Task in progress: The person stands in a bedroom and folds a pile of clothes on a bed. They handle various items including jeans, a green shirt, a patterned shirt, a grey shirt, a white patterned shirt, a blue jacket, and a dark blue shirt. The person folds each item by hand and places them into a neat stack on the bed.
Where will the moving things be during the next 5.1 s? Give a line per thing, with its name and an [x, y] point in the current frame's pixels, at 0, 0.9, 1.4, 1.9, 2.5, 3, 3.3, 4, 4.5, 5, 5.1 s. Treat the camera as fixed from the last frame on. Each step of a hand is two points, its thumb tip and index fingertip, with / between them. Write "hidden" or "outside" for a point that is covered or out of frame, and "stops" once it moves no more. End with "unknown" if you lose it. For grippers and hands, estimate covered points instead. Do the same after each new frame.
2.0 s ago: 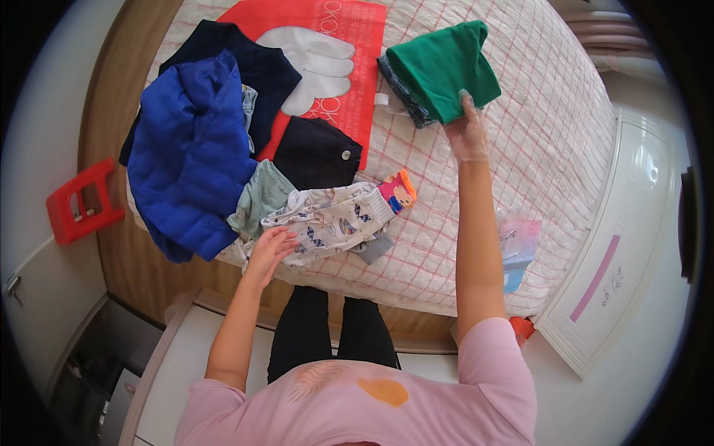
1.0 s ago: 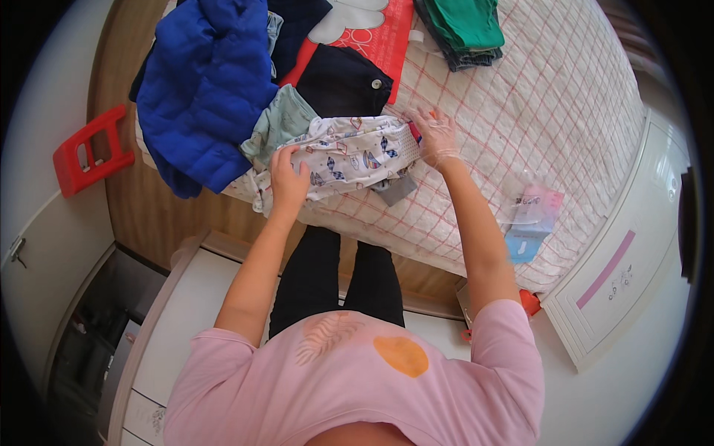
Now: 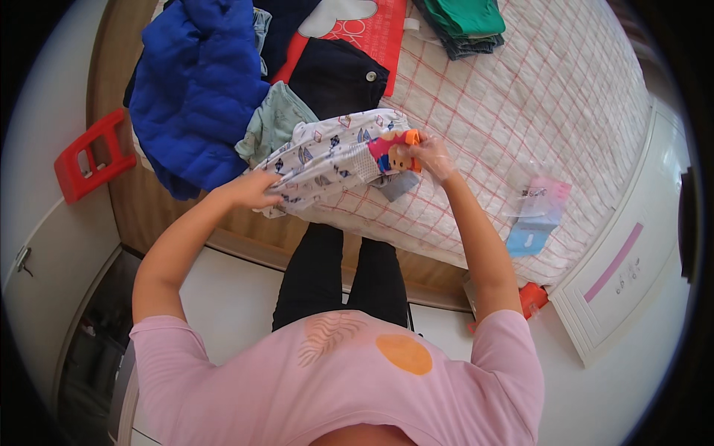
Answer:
green folded garment: [465, 16] [465, 16] [465, 16] [465, 16] [465, 16] [465, 16] [465, 16] [465, 16] [465, 16] [450, 2] [458, 5]
white sailboat-print pants: [329, 159] [328, 192] [361, 178] [366, 164] [355, 169] [415, 159] [466, 17] [503, 3] [490, 64] [508, 192] [501, 206]
pink cartoon socks: [395, 153] [414, 223] [431, 234] [392, 218] hidden hidden hidden hidden [543, 41] [536, 195] [529, 208]
left hand: [279, 201]/[286, 188] [252, 181]/[253, 173] [308, 108]/[309, 98] [370, 180]/[382, 176] [357, 185]/[359, 175] [311, 173]/[314, 159] [283, 168]/[286, 159] [289, 195]/[291, 189] [416, 83]/[411, 74] [459, 27]/[441, 42] [462, 27]/[446, 38]
right hand: [404, 150]/[402, 138] [431, 222]/[439, 200] [444, 233]/[447, 215] [407, 206]/[411, 198] [347, 142]/[339, 126] [442, 164]/[437, 145] [511, 44]/[499, 37] [531, 10]/[519, 2] [538, 96]/[531, 70] [525, 229]/[527, 209] [516, 239]/[519, 221]

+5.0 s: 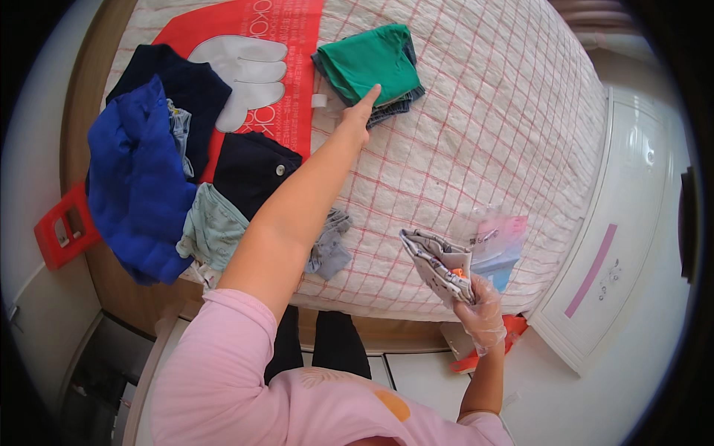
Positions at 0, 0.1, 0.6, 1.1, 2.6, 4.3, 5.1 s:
green folded garment: [370, 65] [379, 66] [416, 139] [387, 180] [372, 145] stops
folded dark jeans: [393, 107] [400, 110] [395, 185] [396, 162] [319, 162] stops
white sailboat-print pants: [437, 265] [437, 276] [448, 300] [403, 250] [387, 229] [348, 114] [348, 114]
pink cartoon socks: [459, 273] [453, 284] [456, 318] hidden hidden hidden hidden
grey paw-print pants: [330, 245] [330, 245] [330, 245] [330, 245] [330, 245] [330, 245] outside
left hand: [382, 91]/[371, 108] [385, 90]/[374, 103] [383, 154]/[382, 140] [359, 201]/[355, 187] [339, 215]/[342, 207] [238, 249]/[238, 246] outside
right hand: [458, 300]/[460, 279] [453, 308]/[456, 290] [458, 330]/[460, 306] [436, 242]/[426, 217] [427, 219]/[419, 198] [396, 173]/[396, 169] outside

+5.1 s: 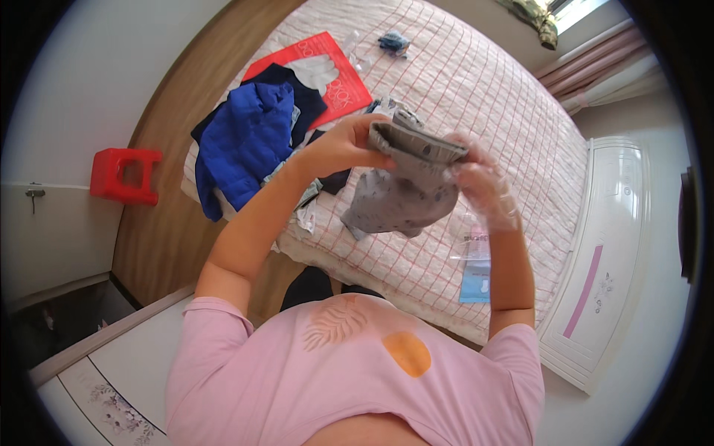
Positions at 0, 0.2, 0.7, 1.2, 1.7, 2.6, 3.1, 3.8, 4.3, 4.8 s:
grey paw-print pants: [404, 184] [472, 181] [509, 159] [506, 220] [463, 338] [396, 279] [425, 256] [503, 227] [491, 257] [396, 209]
left hand: [390, 167]/[404, 137] [507, 154]/[516, 104] [367, 95]/[364, 96] [330, 183]/[371, 189] [340, 166]/[356, 164] [374, 190]/[425, 198] [415, 288]/[439, 213] [368, 245]/[373, 246] [438, 259]/[442, 230] [365, 203]/[372, 204]
right hand: [453, 171]/[433, 147] [552, 199]/[558, 86] [631, 82]/[598, 42] unknown

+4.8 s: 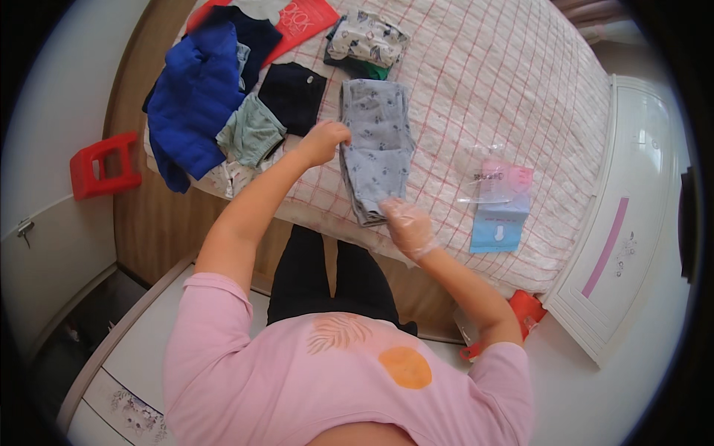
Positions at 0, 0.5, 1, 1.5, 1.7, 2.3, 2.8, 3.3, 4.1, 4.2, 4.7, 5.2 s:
grey paw-print pants: [376, 145] [365, 167] [366, 157] [370, 91] [371, 37] stops
light green pants: [251, 132] [251, 132] [251, 132] [251, 132] [251, 132] [251, 132] [253, 132] [276, 140] [326, 121] [343, 89] [364, 39] [350, 30]
beige socks with black label: hidden hidden hidden hidden hidden hidden hidden hidden [372, 101] [391, 78] [405, 41] [391, 33]
left hand: [336, 141]/[344, 141] [367, 182]/[370, 182] [346, 165]/[338, 159] [305, 175]/[304, 173] [299, 176]/[299, 174] [269, 163]/[254, 146] [234, 132]/[225, 129] [234, 151]/[247, 133] [296, 114]/[305, 111] [314, 77]/[323, 74] [369, 42]/[364, 32] [375, 25]/[371, 21]
right hand: [394, 215]/[386, 206] [373, 208]/[367, 198] [371, 131]/[372, 123] [399, 89]/[401, 91] [401, 43]/[401, 45] [396, 101]/[399, 97] [304, 179]/[305, 176] [322, 123]/[304, 130] [358, 119]/[365, 108] [377, 94]/[384, 87] [405, 41]/[401, 42] [391, 33]/[394, 36]

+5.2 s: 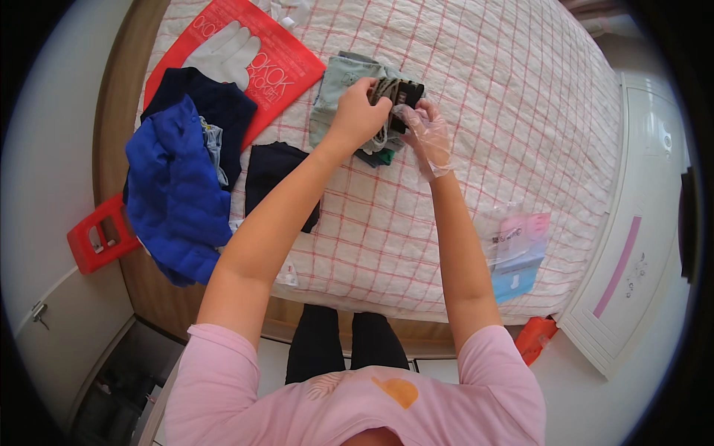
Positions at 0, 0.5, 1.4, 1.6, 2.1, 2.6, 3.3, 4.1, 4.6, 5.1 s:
light green pants: [348, 98] [382, 100] [325, 201] [328, 212] [359, 242] [388, 210] [383, 108] stops
beige socks with black label: [406, 103] [344, 99] [335, 213] [355, 219] [356, 251] hidden hidden hidden hidden hidden
white vehicle-print shirt: [287, 272] [287, 272] [287, 272] [287, 272] [287, 272] [287, 272] [287, 272] [273, 293] [274, 339] outside
left hand: [384, 95]/[377, 83] [342, 90]/[340, 86] [338, 206]/[328, 193] [338, 239]/[336, 219] [342, 268]/[347, 228] [349, 238]/[351, 173] [269, 143]/[269, 138] [307, 326]/[303, 321] [297, 340]/[305, 338] outside
right hand: [407, 108]/[409, 104] [381, 99]/[384, 100] [347, 218]/[346, 193] [348, 246]/[353, 208] [380, 248]/[381, 226] [433, 207]/[408, 192] [439, 147]/[445, 139] [297, 299]/[296, 285] [310, 349]/[311, 325] outside

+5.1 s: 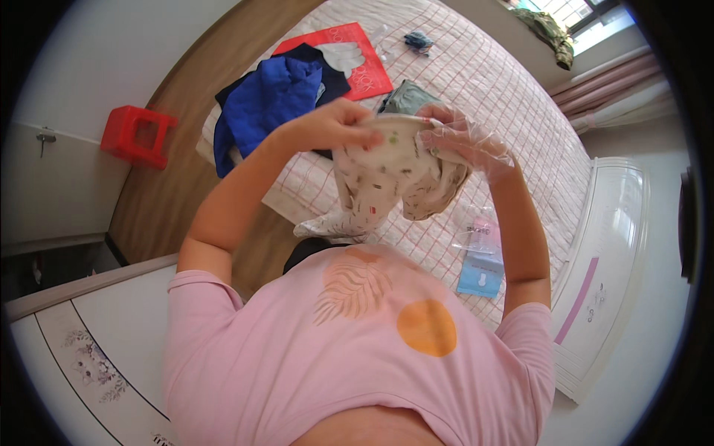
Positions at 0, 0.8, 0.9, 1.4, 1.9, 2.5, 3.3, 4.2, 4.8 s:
white vehicle-print shirt: [388, 173] [430, 71] [415, 66] [409, 104] [393, 129] [414, 136] [415, 63] [434, 186] [450, 153]
left hand: [379, 141]/[374, 144] [307, 54]/[310, 46] [277, 41]/[279, 34] [511, 46]/[519, 32] [394, 93]/[377, 78] [500, 88]/[490, 84] outside [466, 94]/[477, 103] [475, 127]/[475, 119]
right hand: [423, 139]/[413, 123] [566, 67]/[565, 39] [575, 66]/[571, 49] [445, 84]/[444, 50] [463, 46]/[438, 38] [478, 108]/[477, 61] [559, 62]/[552, 39] [480, 161]/[475, 139] [492, 124]/[489, 118]

